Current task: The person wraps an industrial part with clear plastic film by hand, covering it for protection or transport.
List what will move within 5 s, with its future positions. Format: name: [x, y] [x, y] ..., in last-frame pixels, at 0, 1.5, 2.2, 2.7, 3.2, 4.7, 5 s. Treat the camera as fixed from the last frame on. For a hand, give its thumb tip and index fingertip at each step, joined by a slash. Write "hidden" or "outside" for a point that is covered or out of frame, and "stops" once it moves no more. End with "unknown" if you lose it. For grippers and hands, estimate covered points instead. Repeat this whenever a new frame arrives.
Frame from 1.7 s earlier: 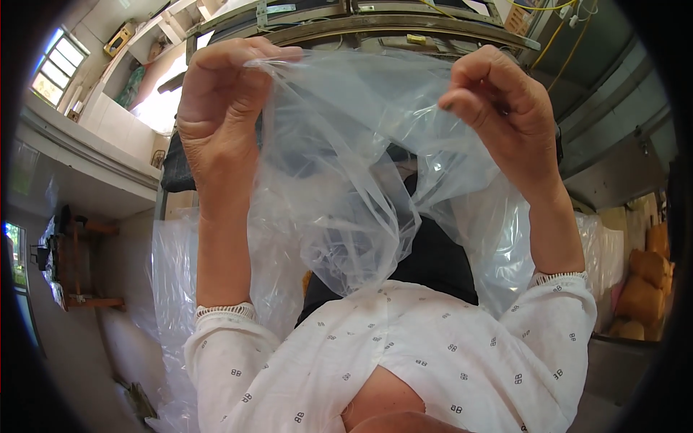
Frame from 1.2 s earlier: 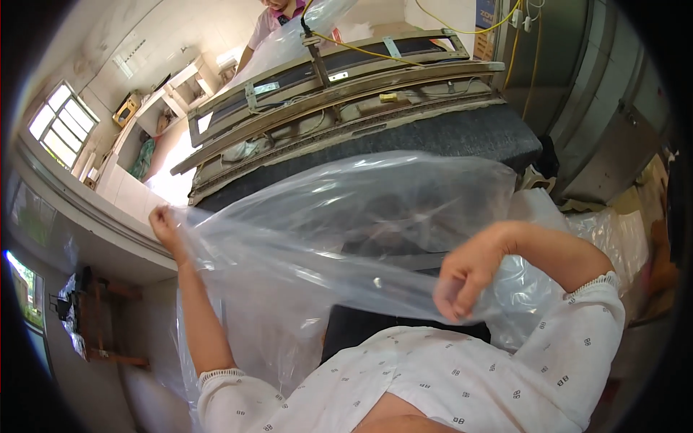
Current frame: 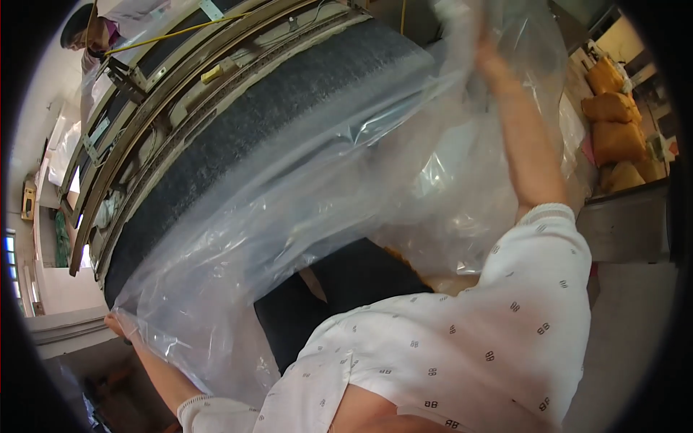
large clear plastic bag: [314, 189] [223, 245] [205, 270] [246, 236] [331, 220] [253, 232] [240, 229]
left hand: [109, 313]/[110, 315] [106, 283]/[107, 286] [98, 282]/[101, 282] [99, 282]/[102, 282] [104, 262]/[104, 262] [104, 356]/[102, 350] [92, 289]/[96, 288]
right hand: [410, 21]/outside [227, 294]/[214, 291] [331, 173]/[325, 143] [306, 216]/[304, 215] unknown

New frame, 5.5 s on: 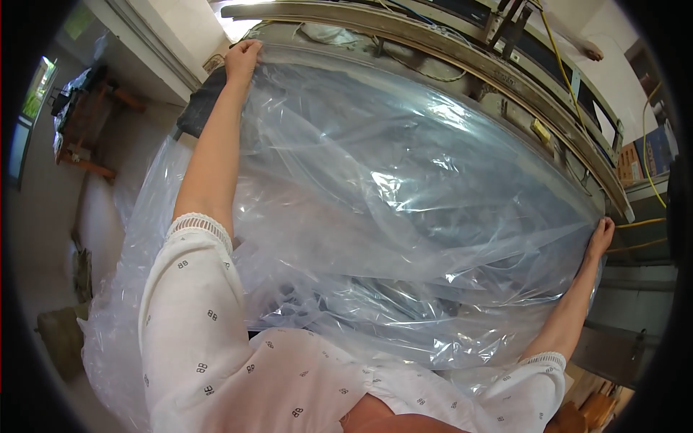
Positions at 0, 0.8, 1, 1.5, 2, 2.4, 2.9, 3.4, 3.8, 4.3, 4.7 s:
large clear plastic bag: [401, 206] [394, 196] [394, 199] [367, 205] [360, 219] [330, 231] [270, 308] [251, 330] [379, 340] [376, 243] [414, 299]
left hand: [261, 43]/[262, 43] [231, 44]/[232, 47] [236, 45]/[237, 50] [212, 76]/[226, 79] [195, 119]/[195, 122] [177, 146]/[173, 150] [209, 222]/[203, 211] [203, 246]/[179, 239] [220, 214]/[213, 183] [152, 80]/[143, 80] [414, 225]/[415, 194]
right hand: [604, 221]/[605, 219] [613, 223]/[609, 229] [617, 223]/[611, 226] [598, 272]/[597, 276] [600, 288]/[601, 289] [598, 247]/[606, 233] [253, 210]/[250, 193] [211, 243]/[214, 242] [258, 252]/[252, 236] [541, 304]/[553, 290] [546, 280]/[550, 275]

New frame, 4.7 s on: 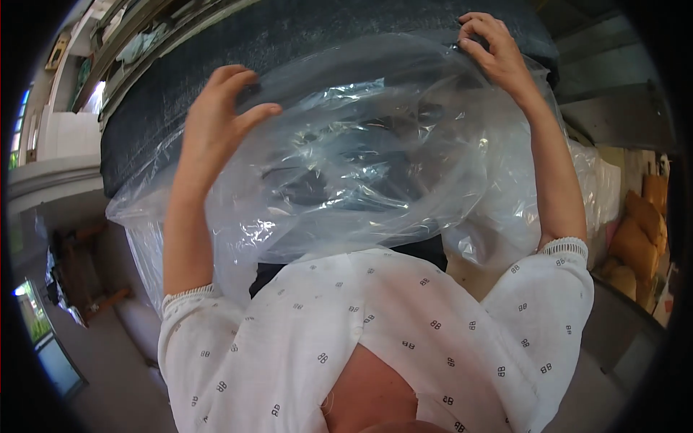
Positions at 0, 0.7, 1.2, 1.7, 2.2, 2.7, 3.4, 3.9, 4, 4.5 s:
large clear plastic bag: [346, 157] [315, 183] [345, 211] [410, 126] [368, 105] [300, 156] [338, 164] [398, 180] [407, 176] [348, 121]
left hand: [260, 96]/[243, 77] [260, 89]/[258, 85] [52, 242]/[52, 239] [103, 143]/[102, 146] [107, 159]/[106, 163] [104, 138]/[104, 145] [117, 109]/[117, 107] [123, 107]/[122, 108] [133, 97]/[132, 95] [97, 158]/[95, 161]
right hand: [466, 41]/[467, 35] [486, 56]/[495, 57] [519, 182]/[520, 180] unknown

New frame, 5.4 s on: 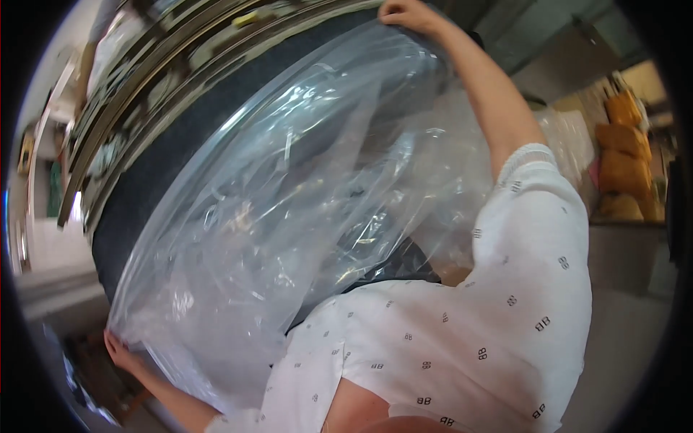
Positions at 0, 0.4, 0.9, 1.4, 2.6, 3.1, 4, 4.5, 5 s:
large clear plastic bag: [292, 195] [261, 196] [250, 180] [242, 179] [315, 188] [354, 173] [317, 236] [315, 184] [294, 225]
left hand: [105, 334]/[102, 330] [76, 259]/[77, 257] [89, 215]/[89, 215] [89, 213]/[92, 220] [124, 154]/[122, 142] [269, 80]/[265, 82] [103, 246]/[103, 248] [103, 272]/[107, 274] [93, 252]/[96, 260]
right hand: [391, 17]/[390, 14] outside outside outside [430, 37]/[423, 40] [408, 32]/[410, 19] [545, 118]/[549, 115] [432, 36]/[431, 19] [439, 114]/[430, 136]

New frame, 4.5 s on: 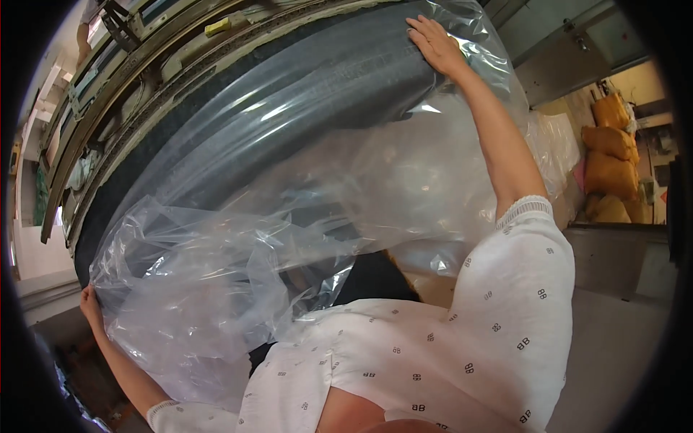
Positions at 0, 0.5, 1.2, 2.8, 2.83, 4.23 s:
large clear plastic bag: [287, 195] [273, 230] [262, 214] [260, 212] [259, 212] [220, 217]
left hand: [89, 283]/[92, 285] [78, 263]/[81, 271] [87, 249]/[88, 250] [90, 298]/[88, 292] [90, 298]/[88, 292] [58, 302]/[54, 295]
right hand: [412, 37]/[412, 19] [413, 124]/[404, 146] [519, 54]/[507, 58] [393, 62]/[405, 43] [391, 62]/[402, 43] outside

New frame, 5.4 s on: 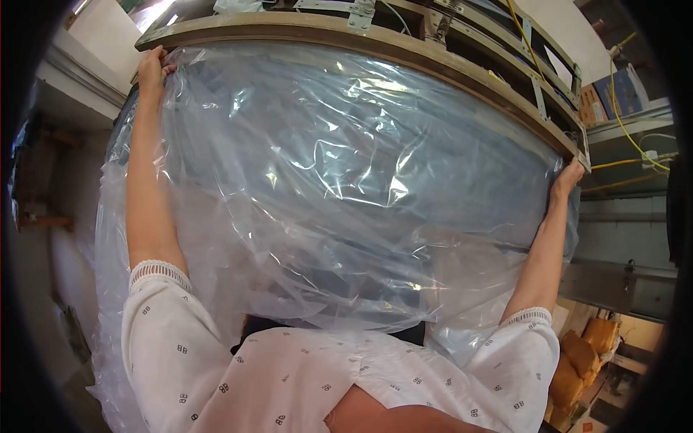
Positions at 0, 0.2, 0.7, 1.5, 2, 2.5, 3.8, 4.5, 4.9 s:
large clear plastic bag: [352, 184] [359, 194] [351, 215] [388, 269] [397, 279] [382, 218] [403, 206] [402, 285] [452, 295]
left hand: [162, 45]/[166, 47] [173, 42]/[175, 44] [32, 170]/[34, 159] [290, 165]/[291, 147] [338, 194]/[334, 185] [319, 74]/[314, 73] [328, 53]/[314, 61] [263, 195]/[265, 179] [537, 208]/[552, 203]
right hand: [575, 157]/[572, 158] [577, 161]/[572, 165] [530, 177]/[524, 169] [499, 225]/[497, 200] [515, 189]/[514, 181] [510, 132]/[511, 130] [554, 137]/[541, 137] [507, 217]/[510, 207] [517, 236]/[529, 217]

